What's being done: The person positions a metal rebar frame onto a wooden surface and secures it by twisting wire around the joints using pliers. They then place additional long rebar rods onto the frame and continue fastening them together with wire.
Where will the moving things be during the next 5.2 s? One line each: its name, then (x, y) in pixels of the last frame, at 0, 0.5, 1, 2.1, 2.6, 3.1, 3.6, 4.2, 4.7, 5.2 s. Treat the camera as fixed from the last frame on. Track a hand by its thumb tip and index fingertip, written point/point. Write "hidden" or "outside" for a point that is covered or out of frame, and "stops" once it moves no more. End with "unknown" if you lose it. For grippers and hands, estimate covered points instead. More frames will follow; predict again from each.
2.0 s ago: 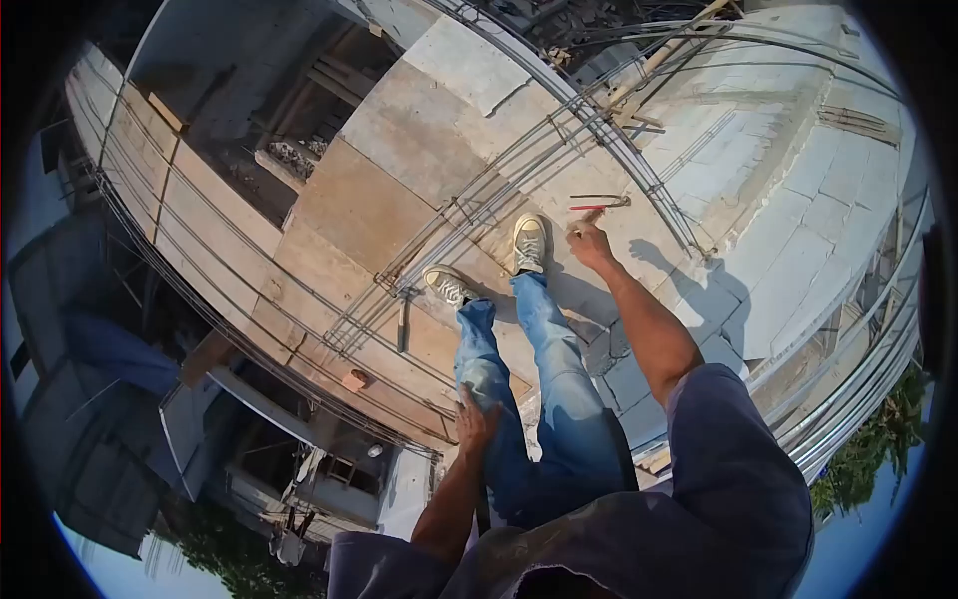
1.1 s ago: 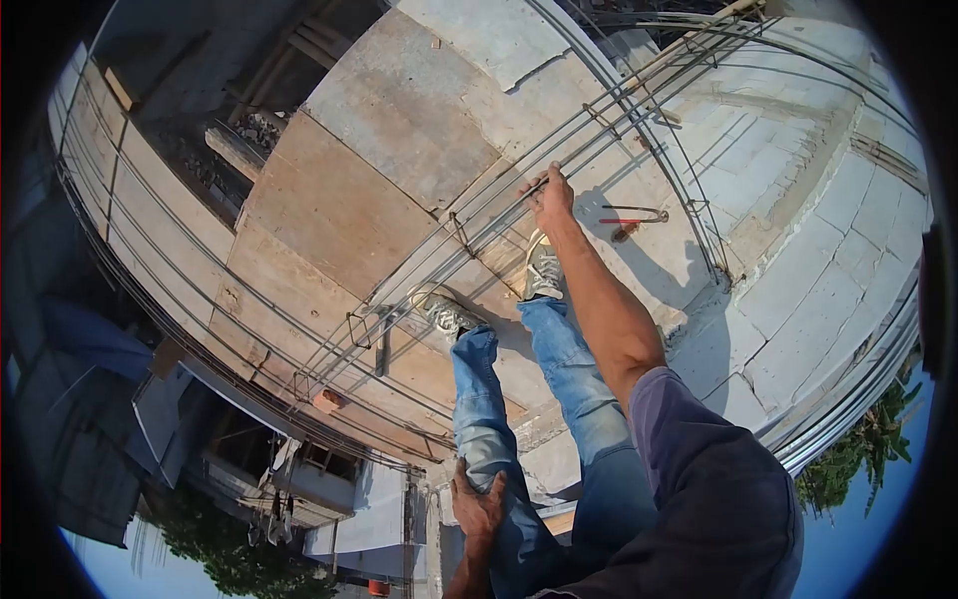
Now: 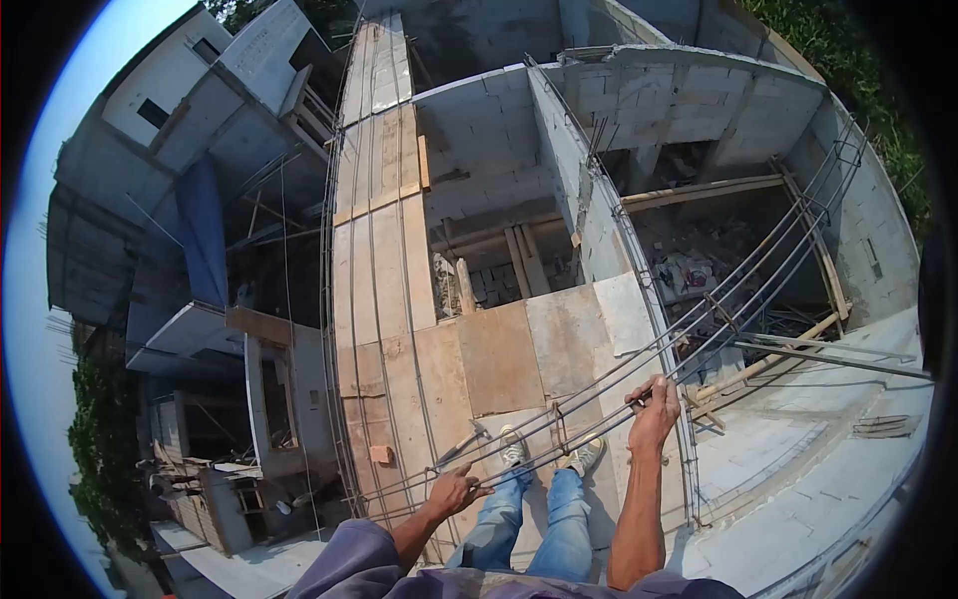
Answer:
long steel rebar cage: (636, 382) (689, 212) outside (445, 441) (553, 416) (541, 381) (541, 383) (529, 386) (536, 385) (537, 387)
left hand: (490, 495)/(475, 486) (558, 429)/(533, 427) (498, 386)/(511, 333) (481, 443)/(485, 439) (521, 432)/(525, 432) (546, 390)/(547, 396) (557, 390)/(560, 396) (519, 356)/(513, 356) (487, 387)/(479, 385) (483, 379)/(483, 378)
right hand: (664, 378)/(650, 381) (808, 109)/(755, 116) unknown

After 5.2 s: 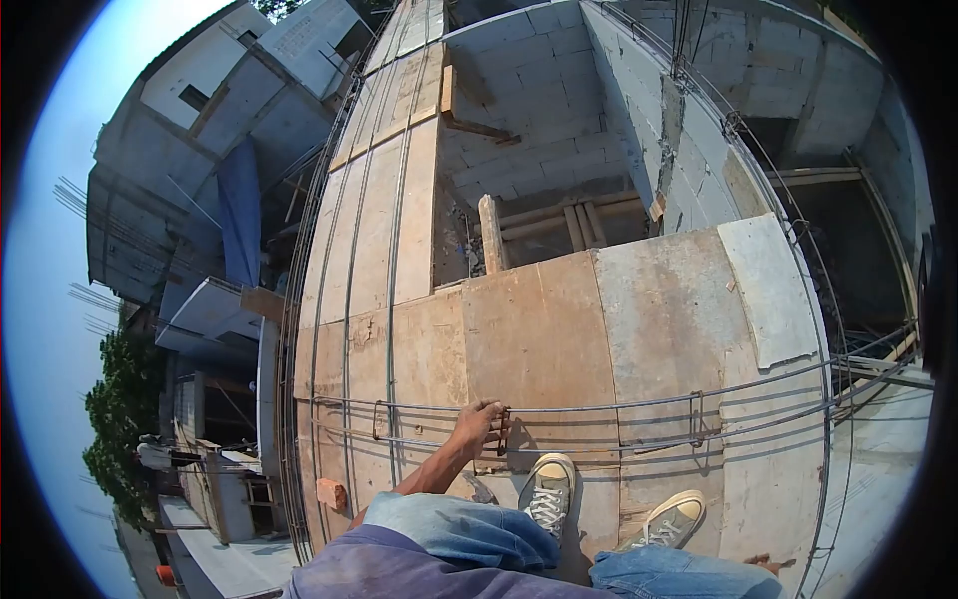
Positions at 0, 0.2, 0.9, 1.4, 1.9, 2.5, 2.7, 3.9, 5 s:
long steel rebar cage: (606, 428) (610, 427) (583, 425) (573, 422) (562, 424) (554, 429) (554, 425) (579, 426) (568, 427)
red-handled pliers: (772, 565) (783, 550) (598, 374) (494, 370) (490, 370) (482, 376) (474, 380) (531, 367) (521, 385)
left hand: (498, 403)/(500, 401) (489, 402)/(487, 395) (492, 410)/(482, 395) (505, 411)/(503, 403) (503, 414)/(501, 405) (503, 414)/(500, 408) (501, 414)/(498, 406) (506, 418)/(493, 408) (504, 434)/(490, 420)
right hand: (771, 529)/(768, 525) (794, 545)/(788, 543) (652, 367)/(629, 369) (523, 358)/(525, 367) (524, 345)/(526, 361) (515, 345)/(518, 362) (499, 356)/(504, 364) (563, 345)/(549, 349) (547, 373)/(555, 364)

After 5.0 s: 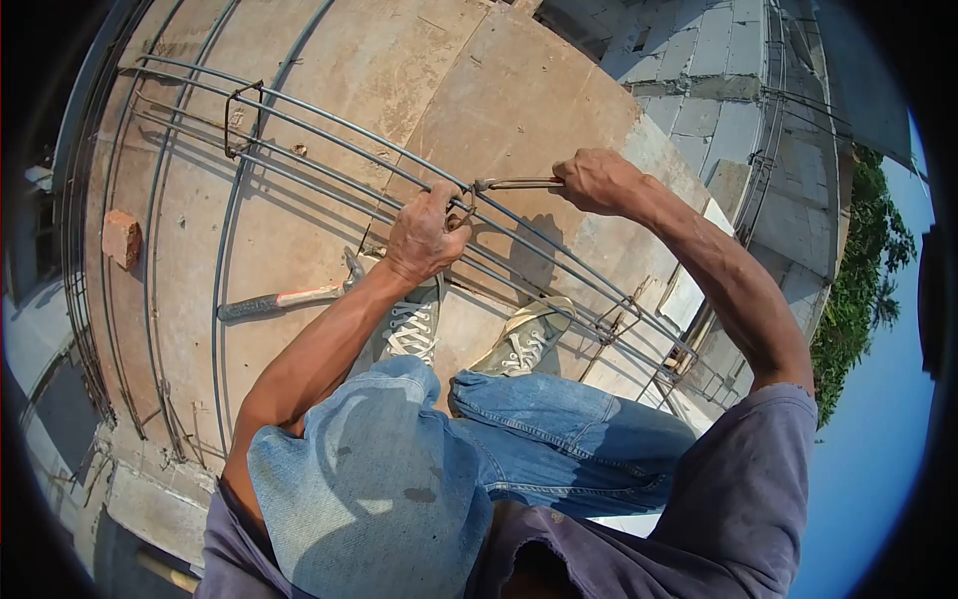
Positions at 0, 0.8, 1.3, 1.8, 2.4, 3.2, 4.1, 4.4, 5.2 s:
long steel rebar cage: (546, 264) (540, 271) (546, 265) (542, 264) (546, 265) (543, 259) (527, 283) (539, 283) (506, 281)
red-handled pliers: (536, 184) (551, 190) (585, 185) (568, 190) (550, 286) (537, 240) (508, 270) (558, 263) (501, 290)
left hand: (458, 224)/(451, 196) (454, 229)/(449, 205) (462, 221)/(453, 193) (470, 217)/(457, 170) (459, 227)/(428, 234) (467, 206)/(441, 225) (444, 235)/(427, 258) (460, 233)/(431, 256) (446, 252)/(427, 278)
right hand: (558, 187)/(569, 183) (568, 205)/(603, 217) (599, 202)/(618, 213) (593, 211)/(582, 201) (588, 332)/(559, 296) (570, 267)/(535, 248) (565, 288)/(546, 277) (612, 296)/(583, 278) (535, 324)/(539, 305)

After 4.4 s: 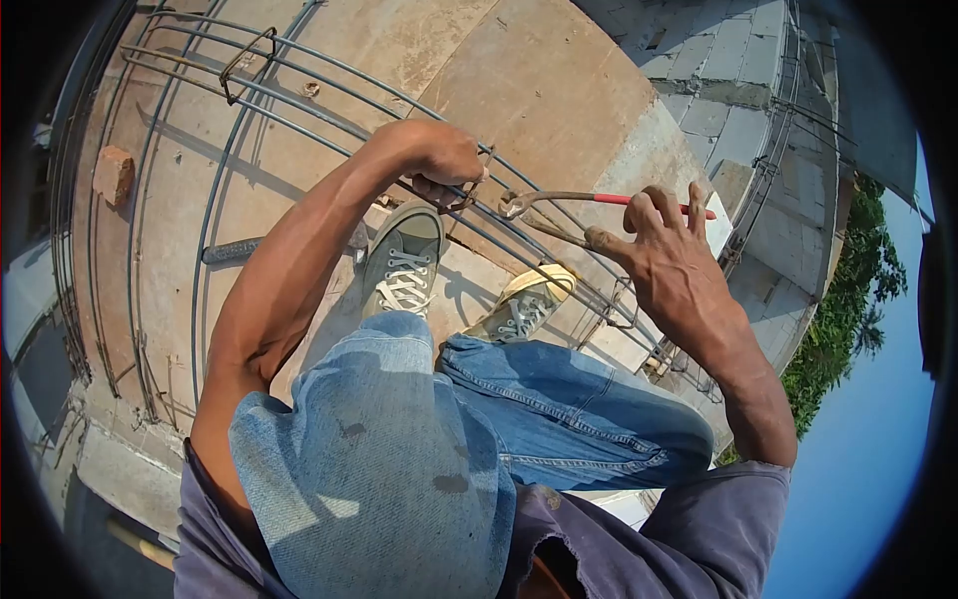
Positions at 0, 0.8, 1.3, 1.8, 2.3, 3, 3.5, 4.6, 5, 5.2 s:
long steel rebar cage: (551, 240) (516, 234) (538, 252) (519, 250) (517, 262) (520, 249) (534, 252) (561, 220) stops
red-handled pliers: (576, 216) (519, 233) (523, 243) (525, 239) (529, 232) (544, 247) (535, 262) (623, 180) (574, 155) (566, 153)
left hand: (473, 181)/(441, 200) (457, 199)/(434, 223) (468, 198)/(429, 228) (471, 203)/(428, 231) (463, 209)/(433, 228) (464, 215)/(421, 223) (432, 241)/(430, 198) (492, 140)/(470, 140) (488, 126)/(481, 129) (483, 129)/(481, 132)
right hand: (629, 253)/(600, 234) (552, 271)/(557, 253) (566, 278)/(549, 257) (571, 268)/(549, 260) (590, 260)/(552, 250) (565, 289)/(554, 262) (555, 296)/(547, 273) (670, 217)/(646, 202) (628, 178)/(592, 173) (613, 179)/(587, 175)

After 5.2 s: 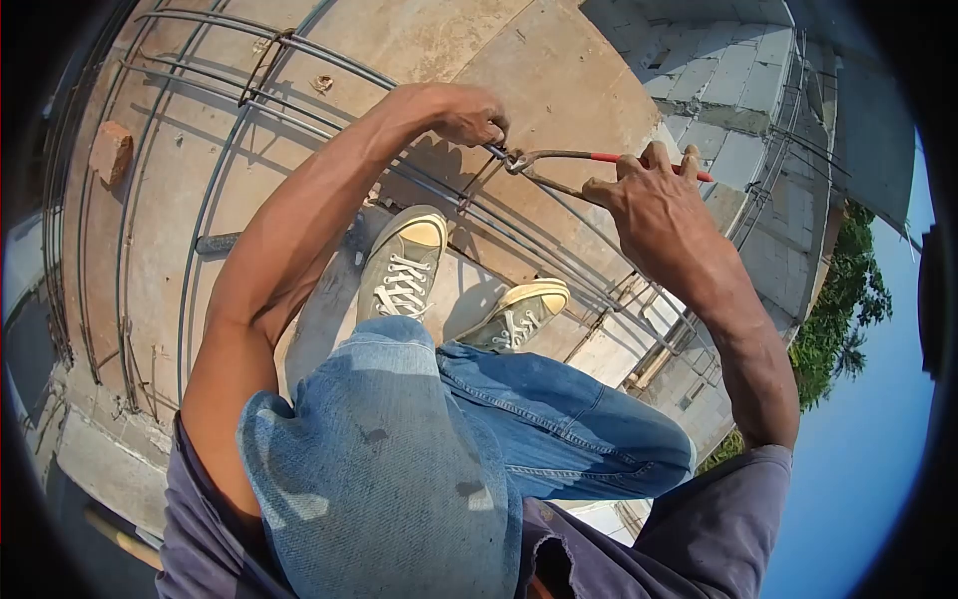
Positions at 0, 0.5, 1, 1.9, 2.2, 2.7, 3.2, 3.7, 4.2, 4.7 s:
long steel rebar cage: (557, 232) (555, 237) (549, 230) (558, 226) (555, 228) (558, 231) (559, 231) (560, 228) (564, 233) (623, 209)
red-handled pliers: (578, 172) (568, 183) (557, 205) (544, 272) (541, 239) (580, 179) (572, 152) (560, 184) (623, 205) (560, 272)
left hand: (495, 140)/(490, 142) (472, 136)/(491, 145) (472, 140)/(487, 148) (480, 164)/(455, 156) (459, 217)/(432, 198) (456, 223)/(428, 195) (453, 223)/(427, 194) (455, 223)/(427, 196) (456, 204)/(461, 181) (516, 127)/(589, 75)
right hand: (621, 201)/(596, 195) (603, 199)/(603, 182) (587, 234)/(579, 211) (580, 303)/(548, 271) (569, 275)/(550, 244) (634, 208)/(600, 181) (617, 161)/(602, 156) (597, 205)/(579, 197) (628, 239)/(609, 234) (565, 291)/(533, 294)

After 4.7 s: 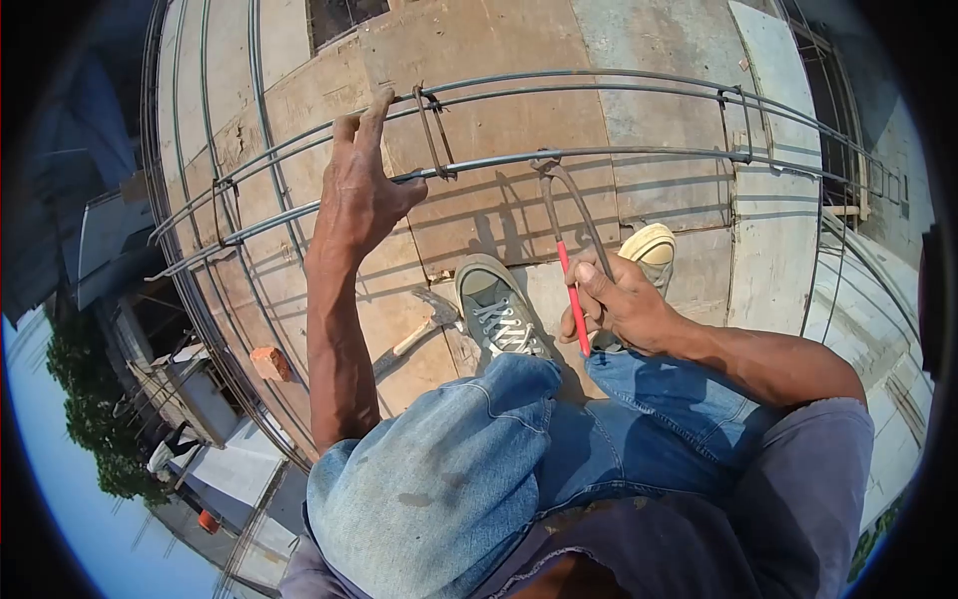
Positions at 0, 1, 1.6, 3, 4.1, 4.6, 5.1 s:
long steel rebar cage: (584, 115) (585, 139) (580, 138) (539, 173) (473, 225) (424, 228) (392, 233)
red-handled pliers: (573, 244) (481, 207) (460, 216) (487, 218) (300, 148) (272, 162) (274, 161)
left hand: (410, 179)/(384, 91) (432, 190)/(391, 136) (419, 172)/(385, 125) (433, 195)/(402, 151) (293, 213)/(267, 274) (276, 244)/(289, 244) (275, 246)/(291, 247)
right hand: (585, 264)/(566, 284) (470, 235)/(471, 252) (459, 238)/(462, 255) (479, 242)/(486, 233) (301, 103)/(288, 124) (250, 122)/(258, 144) (260, 143)/(263, 148)

